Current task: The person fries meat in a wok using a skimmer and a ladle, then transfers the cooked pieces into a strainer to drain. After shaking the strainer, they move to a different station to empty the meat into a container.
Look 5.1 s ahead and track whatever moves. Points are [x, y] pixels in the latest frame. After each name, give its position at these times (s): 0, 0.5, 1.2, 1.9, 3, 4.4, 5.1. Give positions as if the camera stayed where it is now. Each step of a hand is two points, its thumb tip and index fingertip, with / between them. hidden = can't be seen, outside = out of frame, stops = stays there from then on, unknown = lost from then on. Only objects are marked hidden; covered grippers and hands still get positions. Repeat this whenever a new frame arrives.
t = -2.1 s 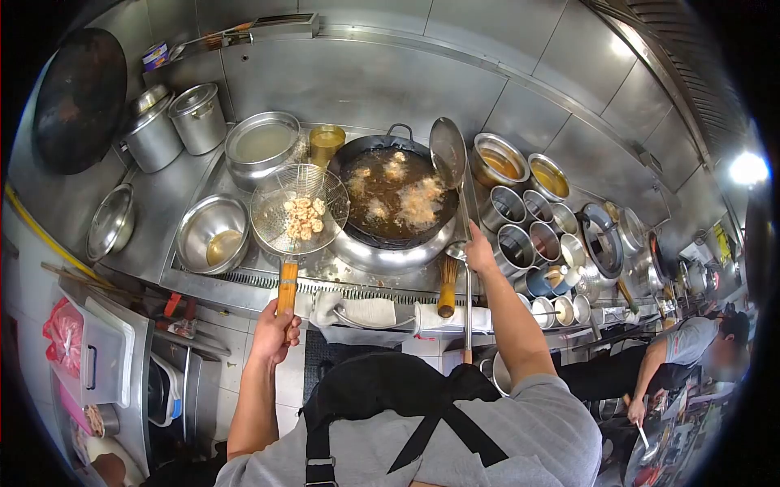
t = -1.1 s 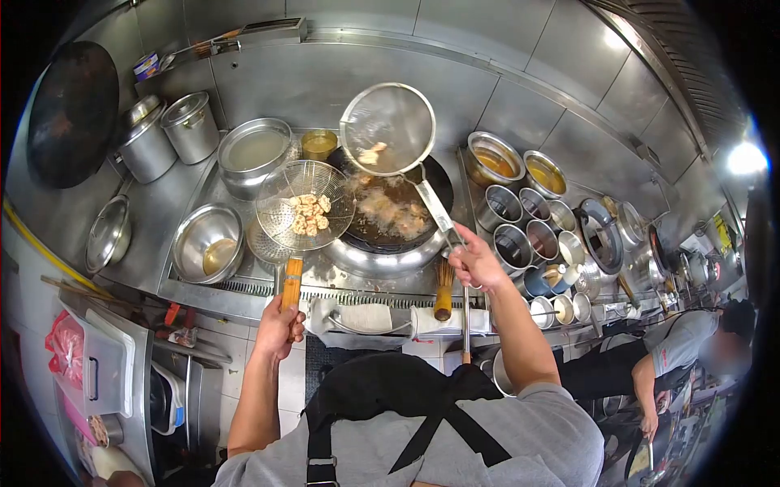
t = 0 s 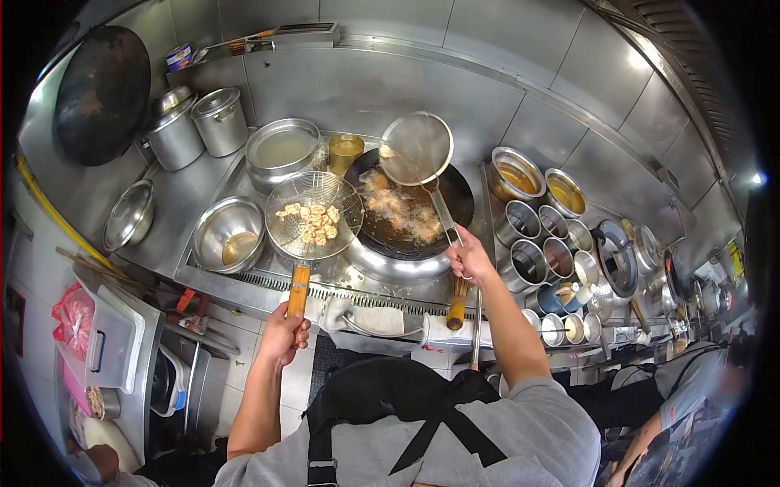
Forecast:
wire spider strainer with wooden handle: [312, 224] [307, 219] [292, 230] [296, 229] [309, 221] [297, 229] [296, 225]
fine mesh skimmer with metal handle: [417, 151] [403, 171] [413, 180] [383, 194] [367, 155] [408, 194] [410, 181]
pale golden fried meat pieces: [312, 223] [305, 217] [288, 229] [295, 227] [312, 216] [299, 225] [300, 222]
dark browned fried meat pieces: [406, 212] [406, 212] [406, 212] [406, 212] [406, 212] [405, 187] [406, 178]
left hand: [301, 308]/[302, 302] [300, 299]/[301, 293] [287, 314]/[289, 309] [288, 309]/[290, 304] [300, 304]/[301, 299] [286, 315]/[287, 306] [286, 312]/[287, 304]
right hand: [453, 242]/[453, 222] [435, 255]/[437, 229] [421, 258]/[428, 233] [422, 282]/[420, 262] [427, 268]/[424, 243] [431, 247]/[432, 237] [439, 255]/[443, 240]

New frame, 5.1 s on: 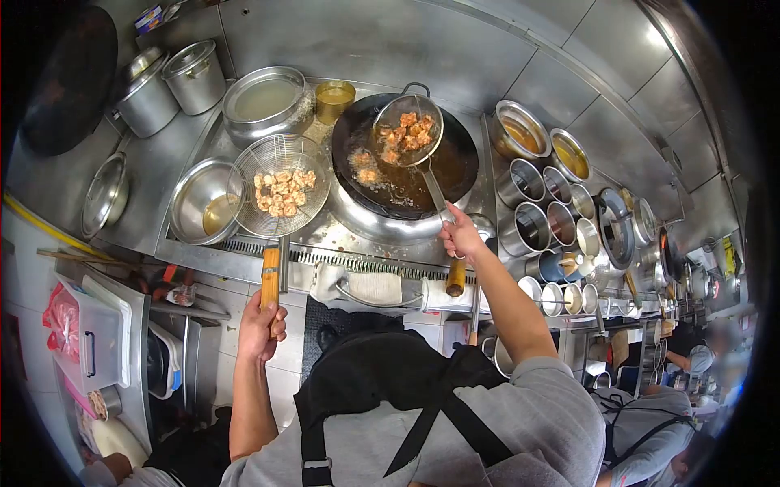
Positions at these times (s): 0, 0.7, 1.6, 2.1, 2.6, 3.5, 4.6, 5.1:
wire spider strainer with wooden handle: [279, 194] [291, 173] [458, 127] [565, 395] outside outside [355, 128] [337, 115]
fine mesh skimmer with metal handle: [408, 133] [412, 159] stops
long steel ladle: [480, 229] [476, 230] [505, 194] [571, 377] outside outside [517, 272] [479, 227]
pale golden fried meat pieces: [283, 191] [296, 171] [466, 121] [574, 434] outside outside hidden hidden
dark browned fried meat pieces: [407, 133] [379, 176] stops
left hand: [274, 297]/[275, 286] [285, 280]/[286, 271] [381, 226]/[390, 211] [436, 408]/[449, 397] outside outside [297, 267]/[294, 234] [293, 219]/[292, 195]
right hand: [443, 220]/[446, 202] [473, 303]/[481, 298] [492, 311]/[496, 297] outside/[470, 475] outside outside [493, 403]/[497, 386] [466, 319]/[484, 299]

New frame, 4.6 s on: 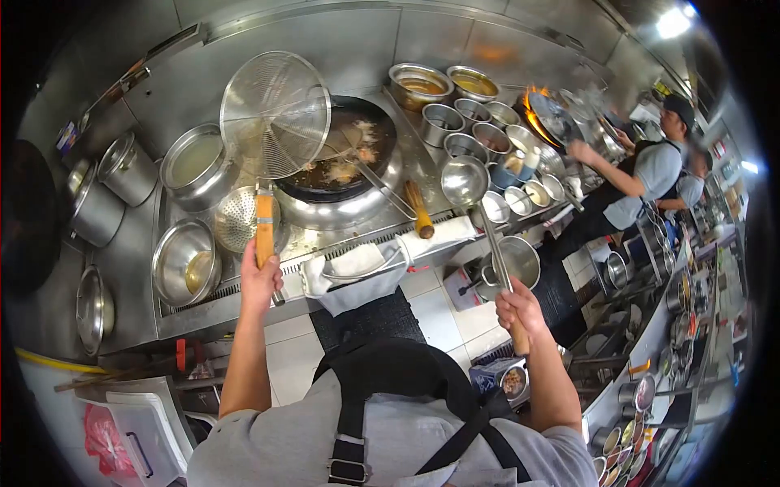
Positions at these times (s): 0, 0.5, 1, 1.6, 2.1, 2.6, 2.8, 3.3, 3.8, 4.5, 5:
wire spider strainer with wooden handle: [274, 125] [252, 142] [276, 146] [338, 152] [292, 156] [227, 226] [174, 237] [186, 269] stops
fine mesh skimmer with metal handle: [331, 144] [331, 144] [332, 136] [366, 116] [357, 74] [320, 96] [307, 93] [187, 252] stops
long steel ladle: [464, 183] [422, 176] [422, 177] [422, 177] [422, 177] [422, 177] [422, 177] [422, 177] [422, 177] [421, 178] [436, 140]
dark browned fried meat pieces: [351, 158] [351, 158] [351, 158] [353, 145] [301, 140] [246, 224] stops
left hand: [277, 255]/[264, 232] [258, 222]/[249, 206] [297, 204]/[283, 190] [349, 198]/[344, 193] [310, 246]/[302, 231] [256, 296]/[236, 280] [231, 296]/[212, 292] [199, 334]/[196, 333] [278, 261]/[298, 252] [358, 195]/[356, 152] [264, 285]/[267, 282]
right hand: [503, 289]/[499, 275] [450, 252]/[455, 227] [413, 179]/[399, 151] [440, 183]/[430, 166] [428, 161]/[423, 142] [390, 172]/[383, 154] [374, 173]/[367, 155] [253, 249]/[243, 247] [389, 243]/[382, 241] [448, 261]/[447, 259] [473, 249]/[474, 244]

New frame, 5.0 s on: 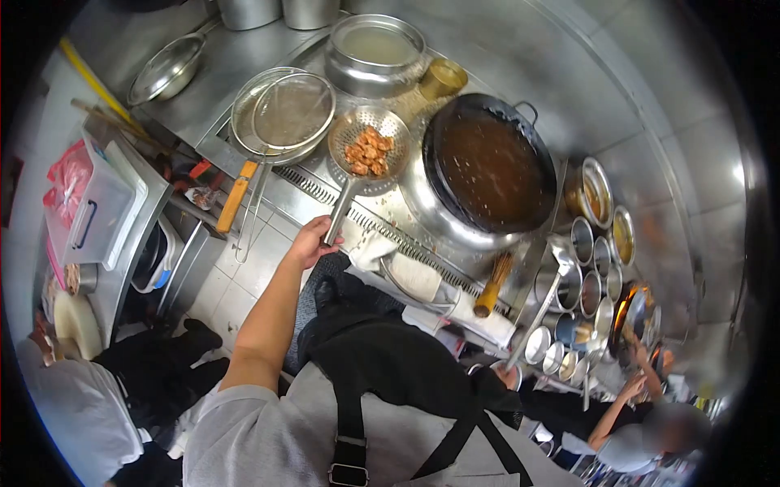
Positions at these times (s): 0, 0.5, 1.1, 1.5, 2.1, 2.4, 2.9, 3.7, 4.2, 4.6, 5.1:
long steel ladle: [562, 253] [381, 136] [401, 114] [375, 140] [396, 102] [380, 118] [382, 123] [398, 107] [418, 97] [372, 135] [364, 139]
perforated steel strainer: [369, 145] [363, 150] [362, 148] [354, 156] [354, 155] [359, 152] [359, 157] stops
dark browned fried meat pieces: [368, 152] [361, 161] [363, 150] [355, 161] [357, 159] [361, 155] [362, 160] [362, 160] [361, 162] stops
left hand: [329, 218]/[334, 215] [327, 207]/[330, 203] [314, 206]/[320, 201] [302, 205]/[312, 202] [302, 207]/[309, 197] [296, 209]/[306, 196] [294, 215]/[302, 202] [293, 218]/[304, 202] [300, 221]/[309, 212] [306, 217]/[315, 210] [302, 213]/[310, 200]
right hand: [496, 364]/[500, 361] [447, 254]/[445, 216] [425, 241]/[436, 202] [413, 257]/[420, 221] [414, 172]/[423, 144] [423, 179]/[425, 149] [478, 122]/[451, 106] [497, 187]/[482, 149] [447, 258]/[455, 213] [417, 258]/[422, 216] [414, 266]/[418, 221]

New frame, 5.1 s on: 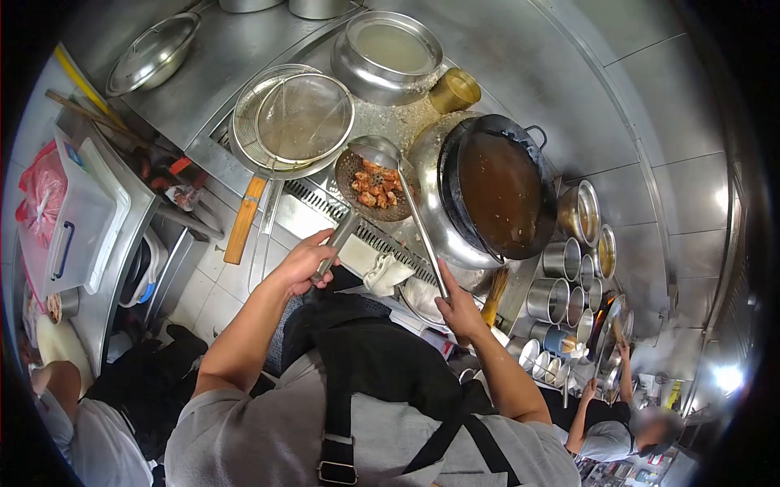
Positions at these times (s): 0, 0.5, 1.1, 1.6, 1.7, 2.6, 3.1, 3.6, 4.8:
long steel ladle: [375, 152] [390, 152] [396, 137] [400, 131] [390, 137] [396, 127] [397, 143] [388, 139] [390, 154]
right hand: [441, 300]/[448, 258] [448, 310]/[456, 269] [453, 307]/[461, 267] [452, 305]/[462, 266] [448, 303]/[456, 264] [448, 290]/[456, 250] [447, 298]/[454, 257] [435, 290]/[442, 251] [437, 304]/[446, 262]

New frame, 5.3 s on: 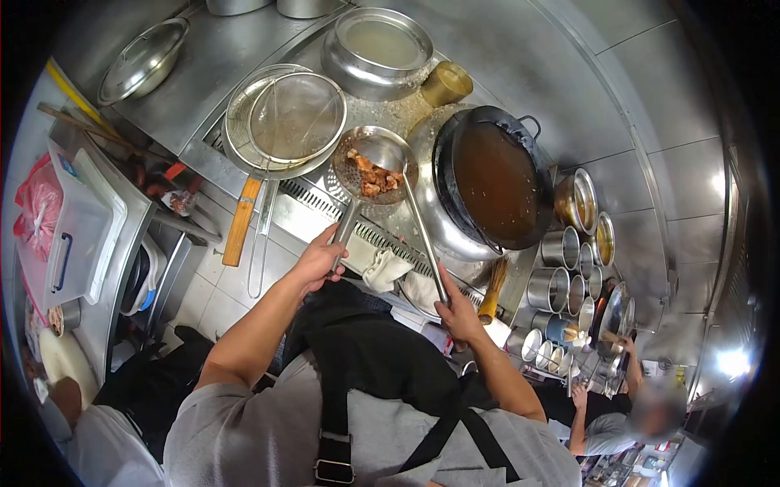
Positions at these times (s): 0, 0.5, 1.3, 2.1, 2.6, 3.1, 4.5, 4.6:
fine mesh skimmer with metal handle: [296, 118] [296, 118] [296, 118] [296, 118] [296, 118] [296, 118] [374, 65] [441, 65]
long steel ladle: [384, 151] [378, 168] [399, 150] [602, 212] [568, 304] [541, 281] [564, 291] [564, 291]
perforated steel strainer: [374, 164] [378, 169] [380, 171] [481, 176] [531, 171] [438, 173] [437, 189] [437, 189]
dark browned fried meat pieces: [374, 177] [375, 180] [385, 171] [489, 180] [534, 216] stops
left hand: [343, 243]/[339, 223] [345, 249]/[342, 229] [349, 250]/[343, 230] [410, 263]/[405, 242] [473, 237]/[468, 200] [404, 261]/[400, 244] [440, 251]/[442, 226] [460, 268]/[464, 244]
right hand: [440, 302]/[445, 261] [439, 321]/[443, 281] [452, 310]/[458, 272] [528, 347]/[555, 323] [496, 382]/[518, 365] [483, 357]/[496, 335] [440, 277]/[425, 261] [479, 281]/[471, 262]

